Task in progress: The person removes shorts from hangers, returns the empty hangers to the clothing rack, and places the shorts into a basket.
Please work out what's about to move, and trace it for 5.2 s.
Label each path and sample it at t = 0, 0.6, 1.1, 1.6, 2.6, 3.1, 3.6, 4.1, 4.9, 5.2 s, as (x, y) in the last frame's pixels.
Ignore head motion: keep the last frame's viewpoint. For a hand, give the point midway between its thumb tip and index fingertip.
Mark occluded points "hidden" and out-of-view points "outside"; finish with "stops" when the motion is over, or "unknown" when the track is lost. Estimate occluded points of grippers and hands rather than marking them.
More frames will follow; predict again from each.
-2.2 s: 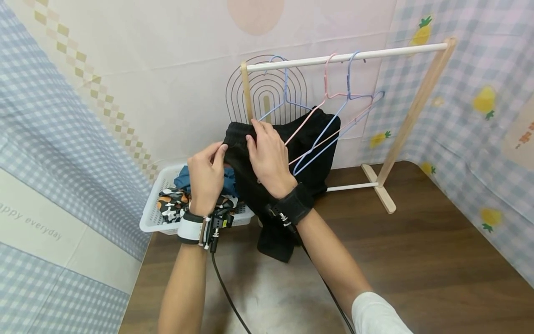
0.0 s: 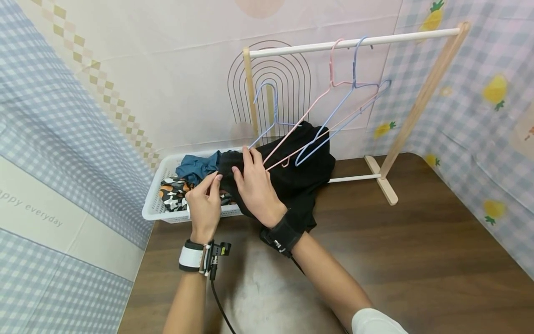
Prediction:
black shorts: (285, 184) (283, 188) (283, 193) (285, 198) (275, 213) stops
blue hanger: (276, 127) (273, 137) (273, 146) (270, 158) (271, 172) (272, 179) (273, 183) (275, 186) stops
left hand: (223, 173) (221, 183) (221, 192) (220, 203) (219, 219) (219, 223) (218, 223) (221, 215) (230, 210) (230, 210)
right hand: (241, 156) (239, 166) (241, 175) (245, 182) (272, 174) (275, 176) (274, 180) (277, 181) stops

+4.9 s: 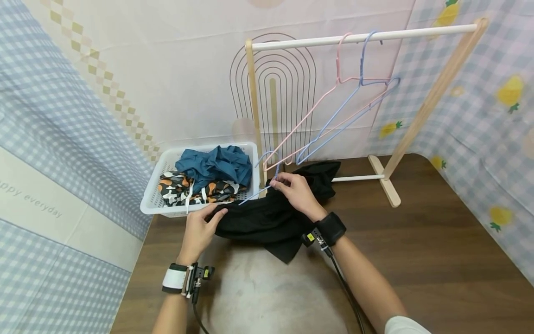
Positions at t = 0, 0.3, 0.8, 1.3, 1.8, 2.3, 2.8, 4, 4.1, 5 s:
blue hanger: (273, 187) (273, 187) (276, 185) (277, 185) (280, 184) (281, 184) (278, 185) (263, 186) (263, 186) (252, 186)
left hand: (229, 208) (228, 208) (223, 212) (217, 217) (216, 220) (218, 224) (218, 223) (223, 211) (224, 211) (234, 207)
right hand: (274, 183) (275, 183) (278, 181) (280, 180) (283, 179) (283, 177) (280, 178) (267, 173) (266, 173) (252, 173)

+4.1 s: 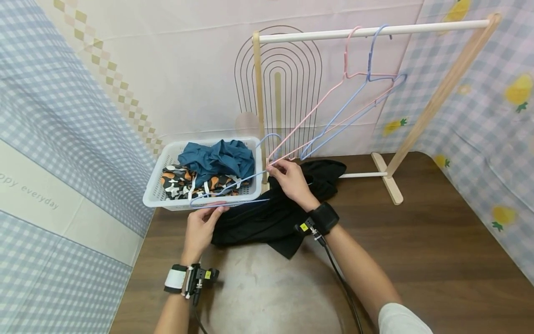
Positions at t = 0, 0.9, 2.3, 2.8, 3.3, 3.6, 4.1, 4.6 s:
blue hanger: (266, 182) (255, 181) (243, 178) (237, 177) (233, 177) (230, 177) (226, 182) (215, 188)
left hand: (227, 205) (238, 202) (221, 195) (217, 196) (211, 194) (209, 192) (208, 190) (208, 185)
right hand: (269, 169) (256, 168) (259, 170) (259, 170) (262, 172) (264, 177) (266, 189) (262, 207)

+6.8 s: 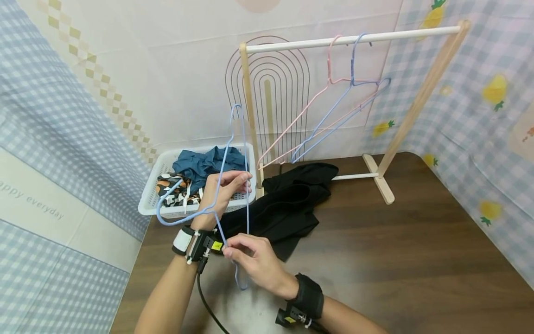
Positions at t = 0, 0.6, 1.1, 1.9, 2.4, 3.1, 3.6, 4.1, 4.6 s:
blue hanger: (229, 199) (235, 196) (236, 191) (239, 183) (243, 179) (245, 173) (245, 164) (246, 154) (256, 156)
left hand: (251, 174) (255, 180) (252, 187) (243, 192) (250, 194) (249, 188) (248, 184) (246, 174) (237, 183)
right hand: (226, 250) (227, 243) (228, 236) (230, 221) (232, 219) (248, 197) (255, 179) (250, 170) (249, 165)

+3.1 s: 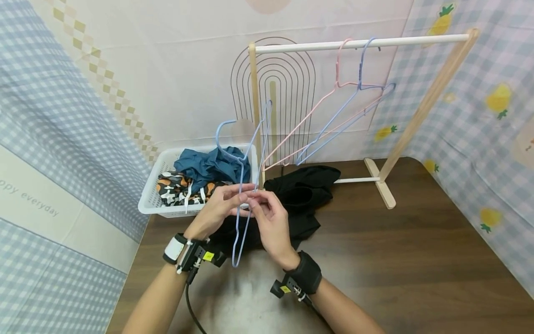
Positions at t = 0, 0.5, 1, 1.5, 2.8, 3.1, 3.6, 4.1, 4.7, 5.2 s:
blue hanger: (249, 173) (250, 164) (251, 155) (262, 157) (275, 167) (275, 158) (271, 143) (269, 121) (269, 110) (271, 106)
left hand: (253, 189) (253, 185) (251, 175) (241, 184) (234, 206) (231, 200) (231, 188) (234, 171) (238, 160) (240, 148)
right hand: (253, 198) (259, 181) (254, 171) (254, 166) (249, 165) (248, 160) (251, 154) (250, 146) (250, 144) (250, 140)

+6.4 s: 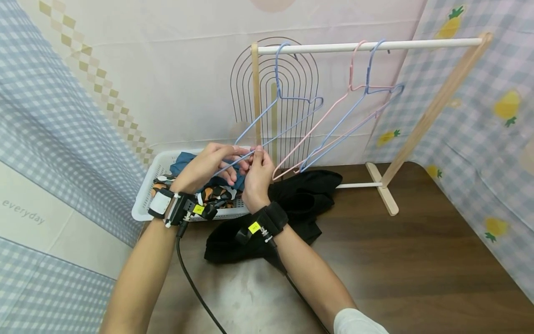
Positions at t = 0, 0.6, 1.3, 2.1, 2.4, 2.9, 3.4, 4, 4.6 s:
black shorts: (292, 210) (292, 210) (292, 210) (292, 210) (292, 210) (283, 232) stops
left hand: (247, 150) (249, 152) (241, 157) (231, 181) (231, 200) (243, 223) (244, 234) (246, 240) (247, 242)
right hand: (256, 148) (254, 151) (251, 158) (261, 179) (273, 181) (289, 183) (296, 193) (297, 200) (294, 205)

